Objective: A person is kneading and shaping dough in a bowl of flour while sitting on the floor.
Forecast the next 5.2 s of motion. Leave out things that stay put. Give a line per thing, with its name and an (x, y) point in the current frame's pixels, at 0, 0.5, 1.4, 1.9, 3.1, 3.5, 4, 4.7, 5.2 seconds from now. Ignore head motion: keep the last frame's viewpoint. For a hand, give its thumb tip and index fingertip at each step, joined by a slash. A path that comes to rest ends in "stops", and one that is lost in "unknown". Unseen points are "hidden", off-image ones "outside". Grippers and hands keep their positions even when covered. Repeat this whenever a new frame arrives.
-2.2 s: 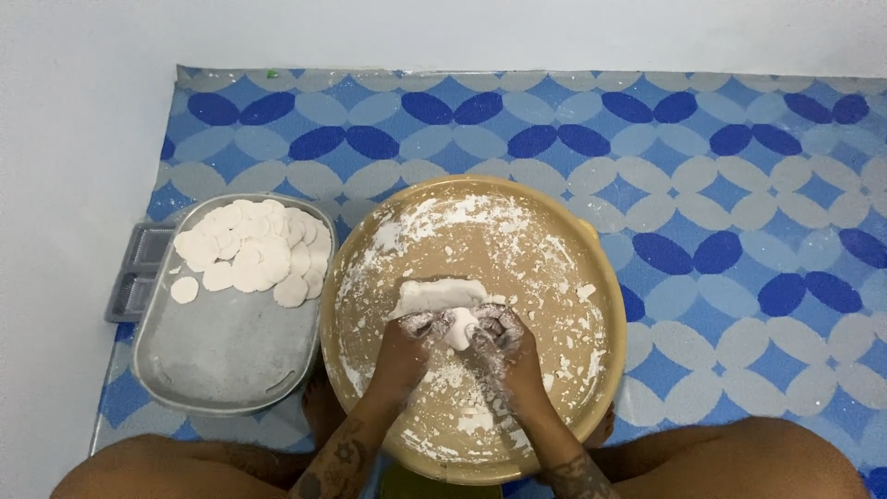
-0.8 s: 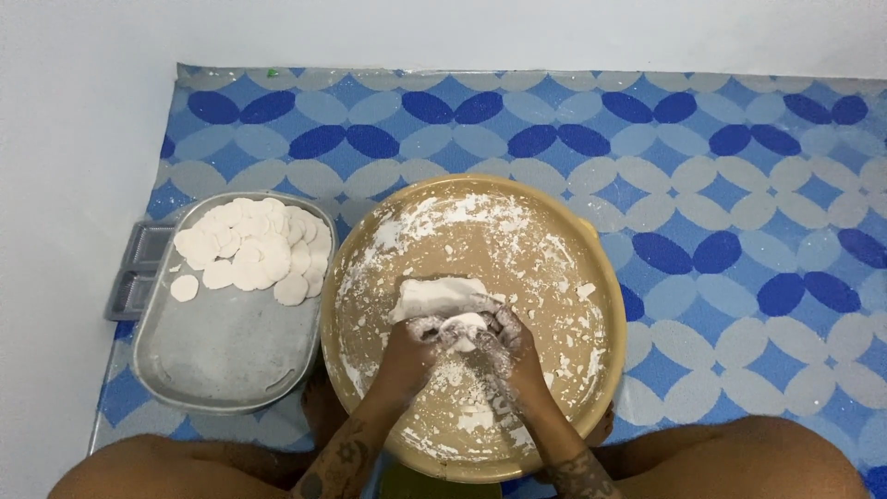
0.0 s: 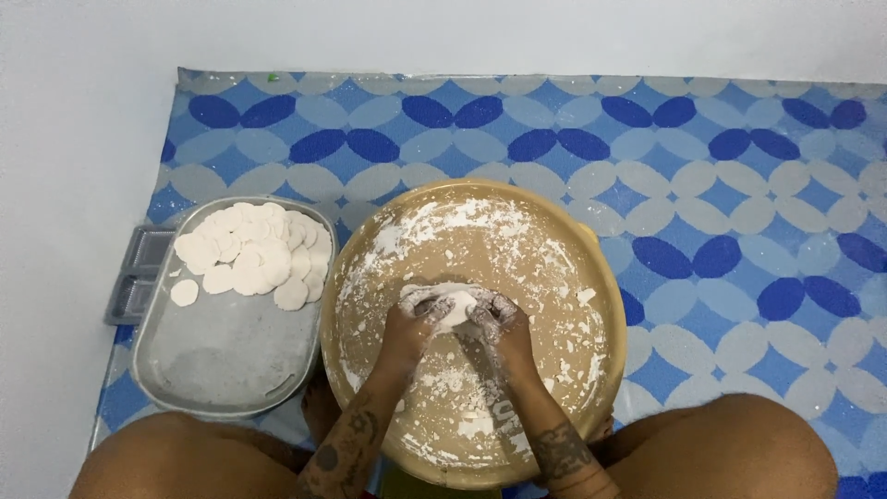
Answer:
small white dough disc: (456, 308) (427, 328) (281, 287) hidden hidden hidden hidden hidden hidden
small white dough piece: hidden hidden hidden hidden hidden hidden hidden (514, 334) (511, 314)
left hand: (445, 319)/(439, 309) (417, 326)/(415, 312) (253, 313)/(230, 326) (373, 314)/(361, 299) (456, 336)/(453, 301) (452, 339)/(449, 304) (455, 343)/(452, 299) (447, 343)/(439, 296) (445, 345)/(433, 300)
right hand: (468, 319)/(467, 306) (428, 329)/(431, 317) (285, 295)/(298, 274) (437, 301)/(441, 281) (498, 321)/(503, 311) (493, 333)/(497, 321) (477, 338)/(488, 324) (531, 313)/(516, 319) (523, 308)/(511, 295)

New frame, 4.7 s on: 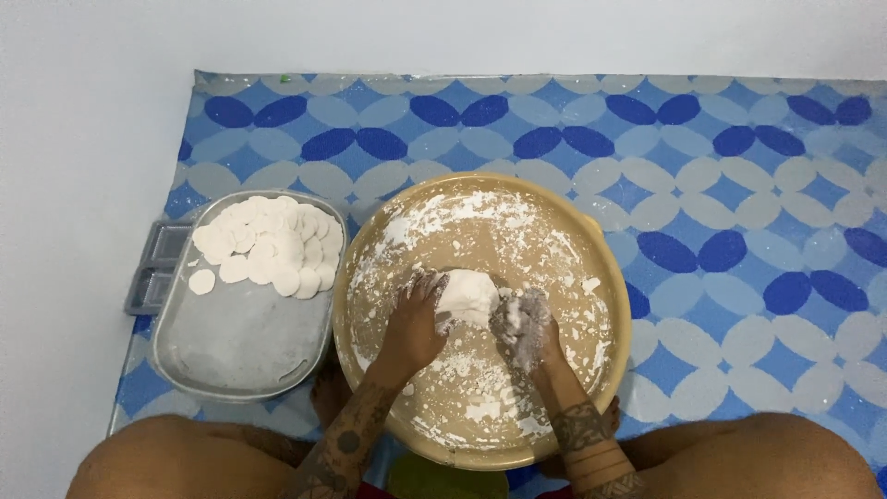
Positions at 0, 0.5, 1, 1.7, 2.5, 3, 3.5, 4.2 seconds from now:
small white dough piece: (514, 320) (512, 301) (521, 305) (478, 322) (471, 323) (465, 315) (479, 320) (496, 326)
left hand: (449, 328)/(441, 282) (447, 329)/(435, 286) (447, 330)/(436, 286) (461, 340)/(473, 315) (466, 342)/(477, 313) (470, 333)/(472, 307) (422, 284)/(433, 302) (442, 281)/(466, 284)
right hand: (531, 300)/(517, 306) (524, 295)/(512, 283) (546, 301)/(530, 308) (482, 336)/(491, 341) (486, 331)/(483, 332) (488, 322)/(478, 326) (518, 300)/(496, 299) (508, 294)/(482, 296)

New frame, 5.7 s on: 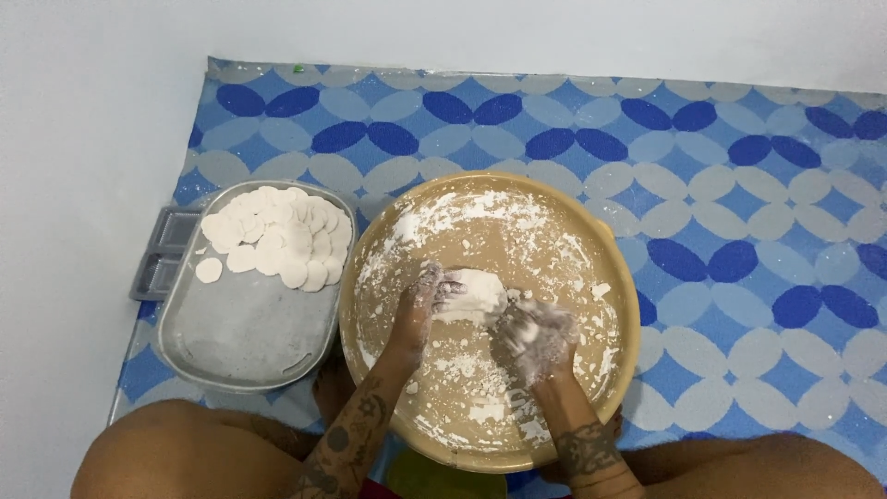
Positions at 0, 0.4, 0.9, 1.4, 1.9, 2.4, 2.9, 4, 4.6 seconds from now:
small white dough piece: (527, 333) (492, 317) (488, 316) (486, 311) (486, 322) (481, 317) (483, 319) (477, 317) (479, 312)
left hand: (431, 277)/(453, 284) (480, 337)/(485, 304) (477, 337)/(489, 310) (481, 337)/(479, 297) (481, 346)/(487, 312) (475, 336)/(475, 299) (473, 333)/(473, 308) (475, 343)/(471, 305) (475, 330)/(466, 317)
right hand: (554, 311)/(537, 312) (499, 329)/(496, 304) (497, 319)/(488, 317) (492, 319)/(485, 316) (491, 326)/(483, 323) (495, 316)/(486, 322) (492, 324)/(488, 328) stops

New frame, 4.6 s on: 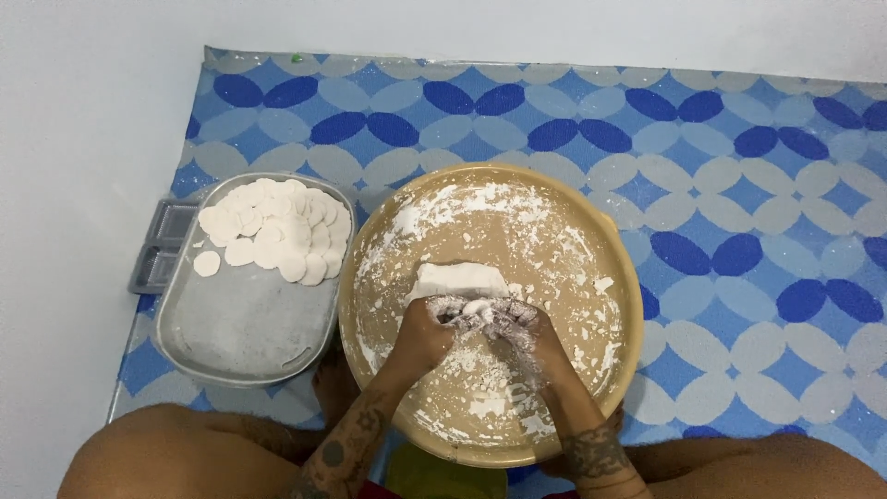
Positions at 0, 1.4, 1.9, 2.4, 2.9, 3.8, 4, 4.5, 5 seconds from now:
left hand: (474, 327)/(465, 313) (468, 323)/(467, 307) (459, 321)/(456, 315) (468, 321)/(462, 302) (463, 319)/(463, 306) (459, 323)/(460, 316) (459, 324)/(459, 316) (453, 320)/(452, 314) (463, 334)/(455, 308)
right hand: (491, 325)/(487, 319) (488, 327)/(488, 314) (495, 322)/(495, 306) (491, 319)/(489, 314) (489, 310)/(483, 310) (485, 323)/(487, 304) (487, 329)/(498, 290) (493, 322)/(491, 308) (485, 320)/(489, 301)

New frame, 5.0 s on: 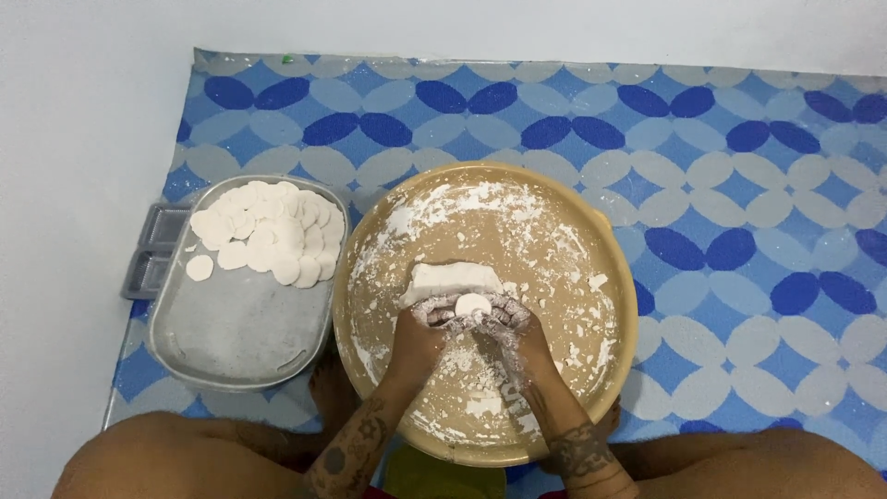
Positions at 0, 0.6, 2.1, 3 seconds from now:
small white dough piece: (473, 308) (470, 312) (464, 327) (475, 316)
right hand: (480, 320)/(485, 301) (481, 323)/(480, 318) (477, 330)/(477, 321) (487, 315)/(484, 310)

